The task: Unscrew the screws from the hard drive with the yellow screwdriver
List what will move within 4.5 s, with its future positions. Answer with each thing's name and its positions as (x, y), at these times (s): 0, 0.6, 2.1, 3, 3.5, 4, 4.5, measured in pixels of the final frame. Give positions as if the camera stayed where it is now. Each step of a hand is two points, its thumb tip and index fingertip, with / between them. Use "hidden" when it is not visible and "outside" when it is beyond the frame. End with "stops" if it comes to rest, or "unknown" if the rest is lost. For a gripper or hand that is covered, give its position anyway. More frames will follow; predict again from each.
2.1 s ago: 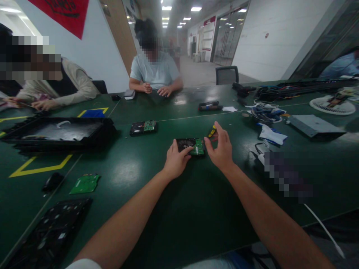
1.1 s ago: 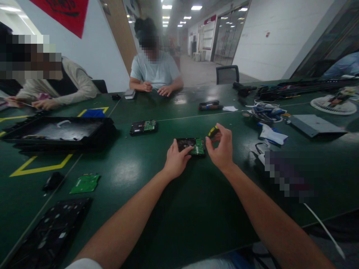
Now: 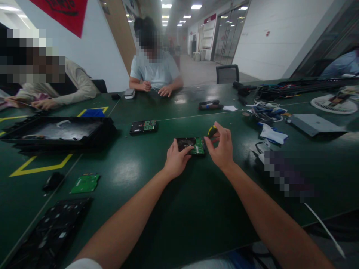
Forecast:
yellow and black screwdriver: (210, 134) (211, 133) (210, 133) (203, 134) stops
right hand: (208, 138)/(215, 122) (207, 138)/(215, 121) (207, 138)/(212, 121) (202, 124)/(200, 126) (204, 124)/(206, 126) (199, 126)/(198, 129) (200, 120)/(197, 127)

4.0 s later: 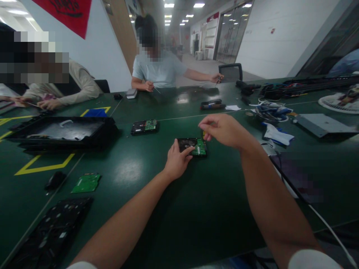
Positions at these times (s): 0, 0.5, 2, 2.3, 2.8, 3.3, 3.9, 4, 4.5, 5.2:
yellow and black screwdriver: (204, 134) (204, 133) (205, 132) (206, 130) (206, 129) (209, 129) stops
right hand: (200, 126)/(199, 129) (201, 120)/(198, 128) (201, 115)/(202, 124) (207, 110)/(202, 123) (204, 114)/(203, 122) (212, 108)/(203, 119) (215, 106)/(202, 122) (211, 107)/(202, 120) (214, 106)/(202, 122) (211, 107)/(199, 122)

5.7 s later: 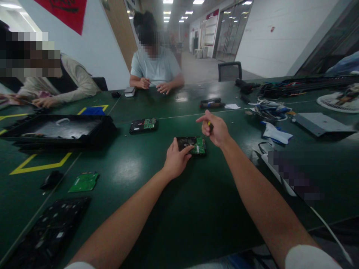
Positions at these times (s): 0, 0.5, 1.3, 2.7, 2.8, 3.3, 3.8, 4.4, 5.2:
right hand: (207, 109)/(199, 121) (204, 112)/(200, 118) (212, 104)/(200, 119) (213, 105)/(208, 122) (208, 108)/(206, 121) (211, 107)/(205, 123) stops

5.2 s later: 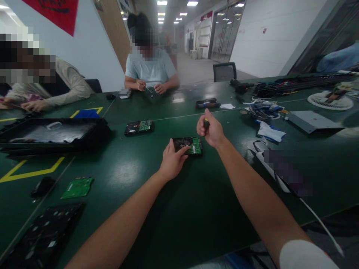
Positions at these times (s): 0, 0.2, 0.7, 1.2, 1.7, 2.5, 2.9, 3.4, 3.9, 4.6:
right hand: (206, 106)/(203, 124) (204, 107)/(202, 123) (208, 105)/(203, 124) (206, 106)/(204, 125) (200, 110)/(201, 124) (205, 107)/(203, 123) (199, 112)/(202, 122) (200, 110)/(201, 122) (203, 107)/(202, 122) (200, 111)/(203, 121)

